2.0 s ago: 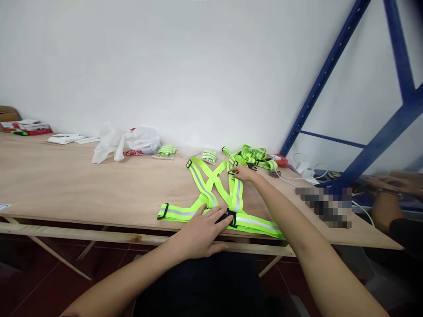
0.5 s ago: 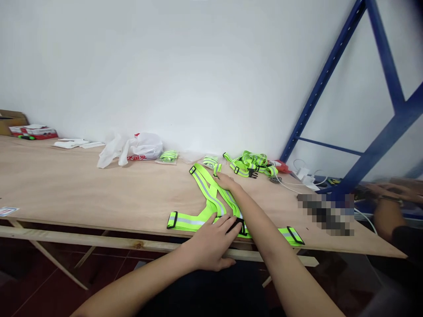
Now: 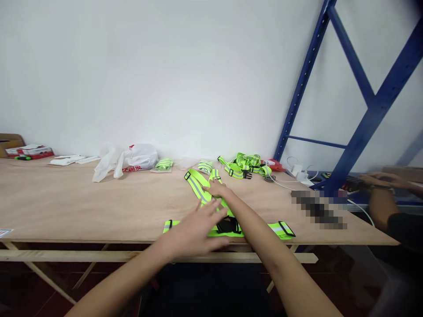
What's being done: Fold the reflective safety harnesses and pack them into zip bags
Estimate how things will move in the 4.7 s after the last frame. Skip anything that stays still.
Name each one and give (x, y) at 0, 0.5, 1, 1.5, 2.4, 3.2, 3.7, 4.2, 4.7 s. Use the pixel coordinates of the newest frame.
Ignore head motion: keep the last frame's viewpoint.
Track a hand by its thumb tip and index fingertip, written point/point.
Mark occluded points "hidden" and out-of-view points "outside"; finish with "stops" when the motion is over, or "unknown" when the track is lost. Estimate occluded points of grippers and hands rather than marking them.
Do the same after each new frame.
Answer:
neon green reflective safety harness: (214, 210) (213, 210) (216, 200) (220, 207) (220, 207) (219, 208) stops
left hand: (227, 241)/(229, 209) (195, 177)/(193, 172) (195, 170)/(194, 165) (204, 158)/(207, 155) (211, 175)/(210, 170) (174, 231)/(179, 217) (175, 229)/(179, 216) (171, 227)/(176, 220) (169, 220)/(171, 215)

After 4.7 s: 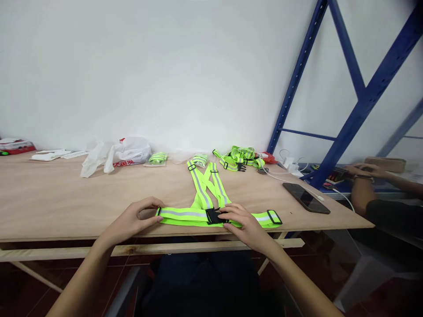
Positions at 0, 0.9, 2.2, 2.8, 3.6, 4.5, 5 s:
neon green reflective safety harness: (211, 201) (215, 192) (217, 199) (211, 193) (211, 194) (213, 202) (213, 202)
left hand: (163, 215)/(166, 209) (247, 212)/(247, 209) (242, 247)/(237, 229) (231, 247)/(240, 249) (215, 225)/(220, 216) (210, 233)/(219, 226) (211, 229)/(215, 228)
right hand: (224, 223)/(217, 219) (240, 235)/(230, 227) (245, 201)/(247, 190) (194, 222)/(195, 209) (222, 220)/(210, 208) (225, 233)/(215, 220) (226, 231)/(215, 219)

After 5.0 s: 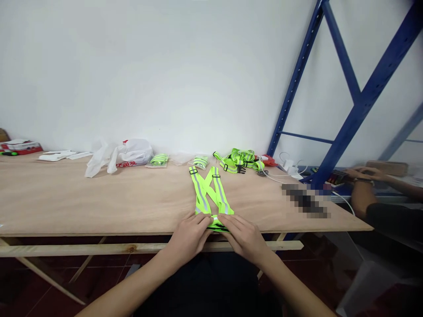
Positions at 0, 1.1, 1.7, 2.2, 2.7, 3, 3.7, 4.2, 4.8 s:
left hand: (210, 228)/(213, 227) (211, 199)/(207, 197) (207, 204)/(207, 200) (208, 216)/(215, 212) (210, 233)/(211, 222) (208, 232)/(212, 222) (214, 198)/(209, 203) (211, 197)/(210, 201) (216, 225)/(210, 213)
right hand: (224, 230)/(213, 219) (218, 202)/(216, 196) (219, 215)/(217, 202) (223, 234)/(219, 213) (224, 232)/(217, 215) (229, 232)/(218, 215) (225, 203)/(220, 201) (227, 201)/(224, 203) (219, 225)/(219, 208)

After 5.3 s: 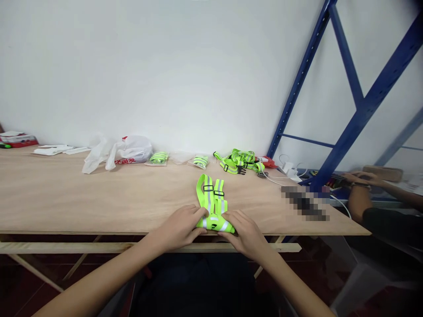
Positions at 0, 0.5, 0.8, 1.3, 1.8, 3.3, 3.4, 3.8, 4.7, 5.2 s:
neon green reflective safety harness: (213, 210) (214, 200) (212, 199) (212, 199) (214, 200) (217, 206) stops
left hand: (206, 229)/(207, 220) (215, 193)/(207, 199) (211, 186)/(208, 197) (213, 183)/(211, 194) (216, 190)/(211, 195) (209, 209)/(204, 207) (210, 200)/(205, 205) (209, 192)/(204, 193) (210, 188)/(209, 195) (211, 187)/(213, 193)
right hand: (220, 230)/(219, 218) (220, 199)/(222, 207) (220, 196)/(221, 199) (215, 199)/(212, 185) (213, 203)/(211, 197) (223, 212)/(222, 203) (223, 204)/(222, 197) (217, 195)/(220, 200) (216, 194)/(218, 196) (210, 198)/(210, 187)

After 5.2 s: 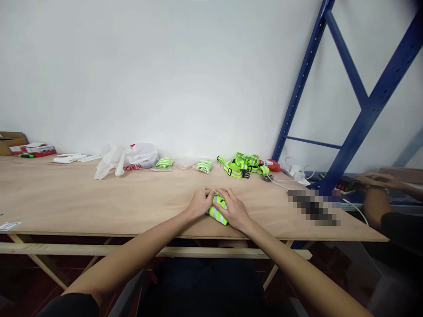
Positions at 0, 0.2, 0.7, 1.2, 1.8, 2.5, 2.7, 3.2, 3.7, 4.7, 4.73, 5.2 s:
neon green reflective safety harness: (219, 209) (215, 207) (213, 206) (214, 206) (215, 209) (238, 210) (238, 209) (237, 211) (226, 210) (226, 208) (226, 209) (222, 209)
clear plastic zip bag: (186, 164) (186, 164) (186, 164) (186, 164) (187, 160) (198, 195) (199, 195) (207, 203) stops
left hand: (214, 191)/(217, 198) (214, 192)/(213, 189) (199, 178)/(201, 171) (195, 174)/(193, 166) (186, 160)/(186, 160) (200, 214)/(214, 180) (203, 213)/(214, 182) (215, 224)/(225, 194) (220, 228)/(232, 200) (227, 225)/(232, 198) stops
right hand: (214, 202)/(213, 192) (209, 214)/(210, 191) (210, 213)/(211, 197) (210, 213)/(212, 196) (212, 220)/(214, 198) (239, 218)/(235, 200) (238, 217)/(235, 200) (237, 220)/(233, 201) (225, 219)/(225, 201) (227, 216)/(227, 202) (226, 215)/(227, 201) (229, 216)/(226, 203)

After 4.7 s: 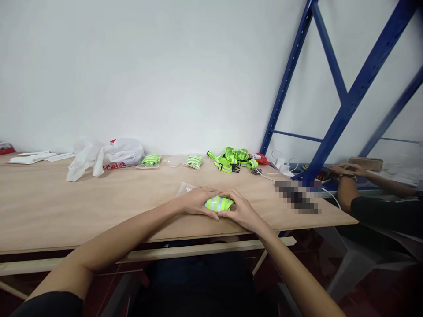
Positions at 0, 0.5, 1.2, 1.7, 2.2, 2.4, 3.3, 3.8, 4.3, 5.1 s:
neon green reflective safety harness: (217, 205) (214, 206) (210, 202) (200, 200) (198, 197) (197, 199) (199, 197) stops
left hand: (219, 222)/(224, 194) (218, 224)/(224, 195) (214, 221)/(220, 195) (216, 224)/(223, 195) (217, 225)/(225, 194) (217, 221)/(224, 194) (220, 211)/(219, 198) (222, 217)/(221, 201) (219, 212)/(220, 210) (221, 217)/(222, 201)
right hand: (218, 212)/(219, 198) (221, 212)/(217, 200) (216, 210)/(222, 211) (213, 212)/(212, 212) (211, 213)/(206, 206) (214, 215)/(209, 213) (230, 209)/(220, 205) (229, 215)/(216, 209) stops

